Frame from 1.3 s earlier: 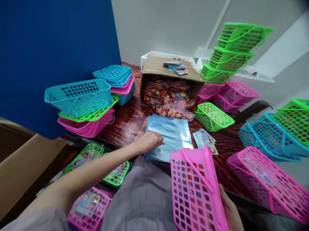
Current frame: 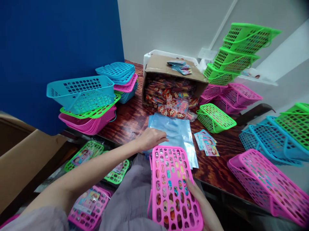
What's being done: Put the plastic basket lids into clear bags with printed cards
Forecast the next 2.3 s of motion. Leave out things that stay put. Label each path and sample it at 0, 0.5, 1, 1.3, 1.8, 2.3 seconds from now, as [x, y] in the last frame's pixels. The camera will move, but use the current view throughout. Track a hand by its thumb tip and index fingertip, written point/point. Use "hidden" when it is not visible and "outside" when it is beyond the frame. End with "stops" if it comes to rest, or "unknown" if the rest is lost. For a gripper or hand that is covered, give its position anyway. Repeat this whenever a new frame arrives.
pink lidded basket filled with candy: [174, 187] [177, 182] [174, 183] stops
clear plastic bag: [173, 137] [173, 137] [173, 137] [174, 131] [172, 131] [172, 130]
right hand: [186, 175]/[182, 171] [189, 177]/[184, 175] [185, 177]/[185, 170] [192, 165]/[191, 162] [175, 138]/[177, 138] [178, 137]/[179, 138]

